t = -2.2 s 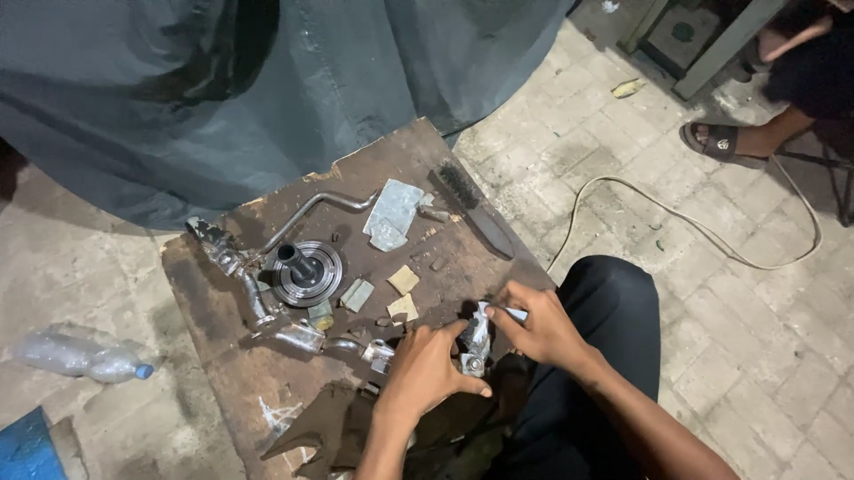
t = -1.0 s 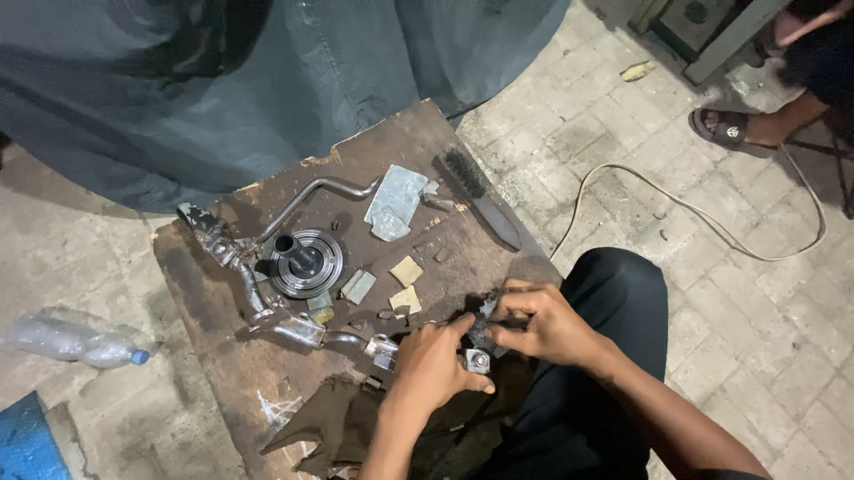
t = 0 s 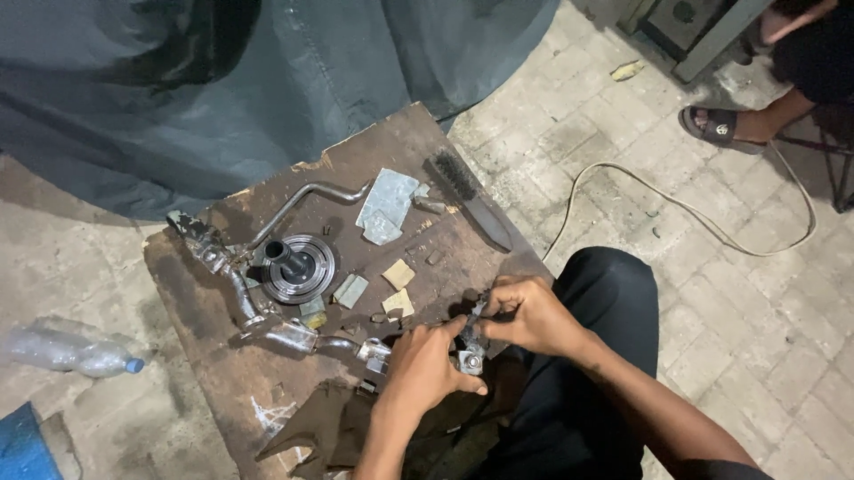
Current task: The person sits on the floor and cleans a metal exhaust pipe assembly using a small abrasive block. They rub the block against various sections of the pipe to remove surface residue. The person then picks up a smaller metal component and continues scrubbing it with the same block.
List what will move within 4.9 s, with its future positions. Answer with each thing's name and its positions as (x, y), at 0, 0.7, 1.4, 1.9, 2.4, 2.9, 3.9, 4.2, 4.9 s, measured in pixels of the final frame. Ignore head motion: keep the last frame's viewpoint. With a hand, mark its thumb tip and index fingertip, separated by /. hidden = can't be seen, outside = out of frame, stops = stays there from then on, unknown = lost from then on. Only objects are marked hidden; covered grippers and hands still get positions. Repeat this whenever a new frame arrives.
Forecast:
small flat gray metal piece: (479, 309) (478, 307) (478, 307) (478, 305) (480, 302) (497, 310) (497, 331) (488, 318) (481, 313)
right hand: (486, 329)/(493, 323) (479, 329)/(490, 324) (480, 331)/(496, 328) (477, 327)/(489, 329) (483, 308)/(496, 313) (485, 313)/(486, 309) (482, 332)/(481, 330) (485, 320)/(480, 313) (480, 316)/(478, 311)

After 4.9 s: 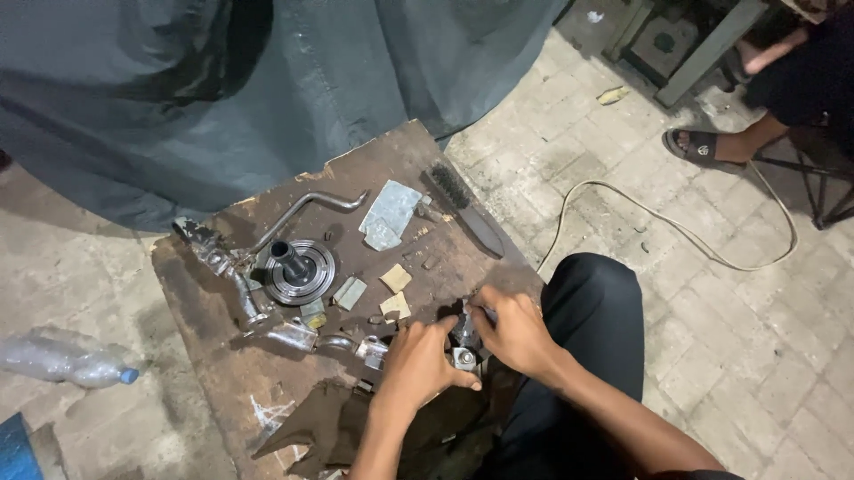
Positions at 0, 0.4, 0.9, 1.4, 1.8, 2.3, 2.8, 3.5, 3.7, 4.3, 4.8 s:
welded metal pipe assembly: (298, 336) (299, 334) (299, 333) (296, 334) (303, 332) (298, 334) (298, 335) (297, 341) (300, 347) (313, 342) (257, 412)
small flat gray metal piece: (483, 313) (489, 319) (487, 314) (487, 312) (495, 310) (485, 309) (482, 319) (501, 348) (510, 376) (444, 470) outside
left hand: (472, 392)/(449, 322) (468, 397)/(452, 325) (469, 396)/(452, 326) (472, 394)/(454, 326) (491, 346)/(453, 328) (479, 354)/(454, 336) (485, 358)/(439, 331) (486, 386)/(481, 352) (455, 408)/(462, 373) (386, 479)/(396, 427) outside
right hand: (481, 316)/(480, 311) (484, 323)/(481, 320) (477, 315)/(482, 316) (475, 310)/(480, 309) (483, 311)/(487, 307) (484, 320)/(478, 311) (490, 328)/(480, 316) (513, 342)/(519, 350) (522, 382)/(527, 389) outside outside

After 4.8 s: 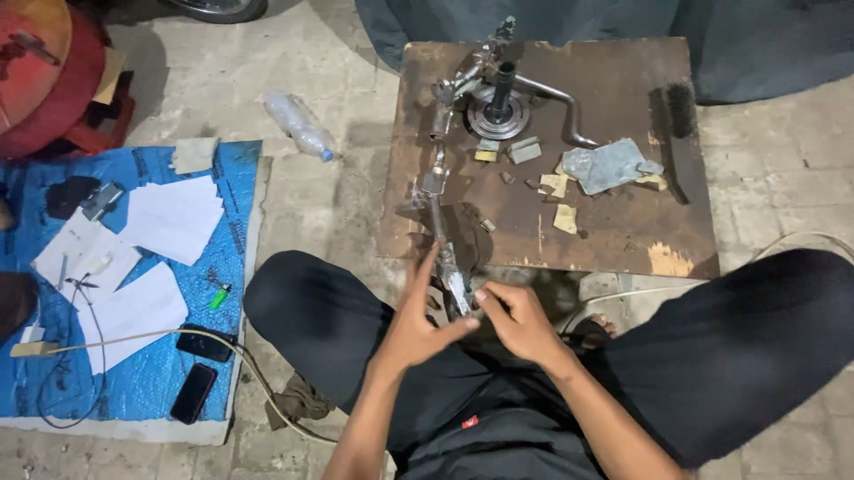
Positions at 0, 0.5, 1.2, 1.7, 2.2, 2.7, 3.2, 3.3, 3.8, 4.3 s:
welded metal pipe assembly: (439, 136) (454, 121) (456, 128) stops
small flat gray metal piece: (471, 296) (462, 288) (454, 305) (459, 307) stops
left hand: (482, 319)/(440, 240) (462, 309)/(451, 241) (438, 310)/(444, 268) (439, 305)/(443, 270) (435, 303)/(438, 269) (443, 302)/(442, 268) (436, 305)/(437, 271) (435, 303)/(434, 270) (435, 313)/(436, 271) (444, 308)/(442, 268)
right hand: (483, 286)/(487, 318) (464, 295)/(470, 314) (454, 309)/(456, 320) (457, 305)/(450, 311) (456, 308)/(454, 316) (455, 308)/(452, 315) (456, 309)/(450, 318) (454, 311)/(452, 319) (454, 310)/(450, 311) (463, 310)/(465, 322)

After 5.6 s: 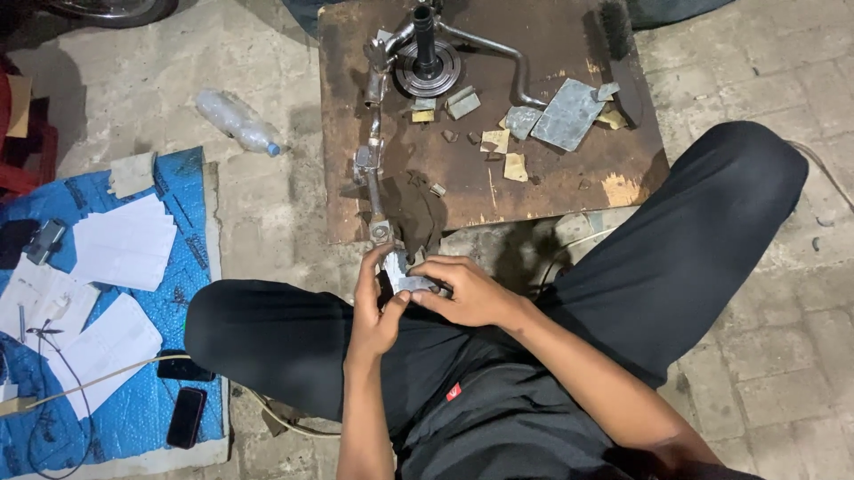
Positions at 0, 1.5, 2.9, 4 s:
small flat gray metal piece: (415, 284) (405, 267) (406, 272) (403, 274)
right hand: (415, 292)/(406, 281) (418, 279)/(429, 277) (412, 280)/(433, 288) (412, 283)/(428, 292)

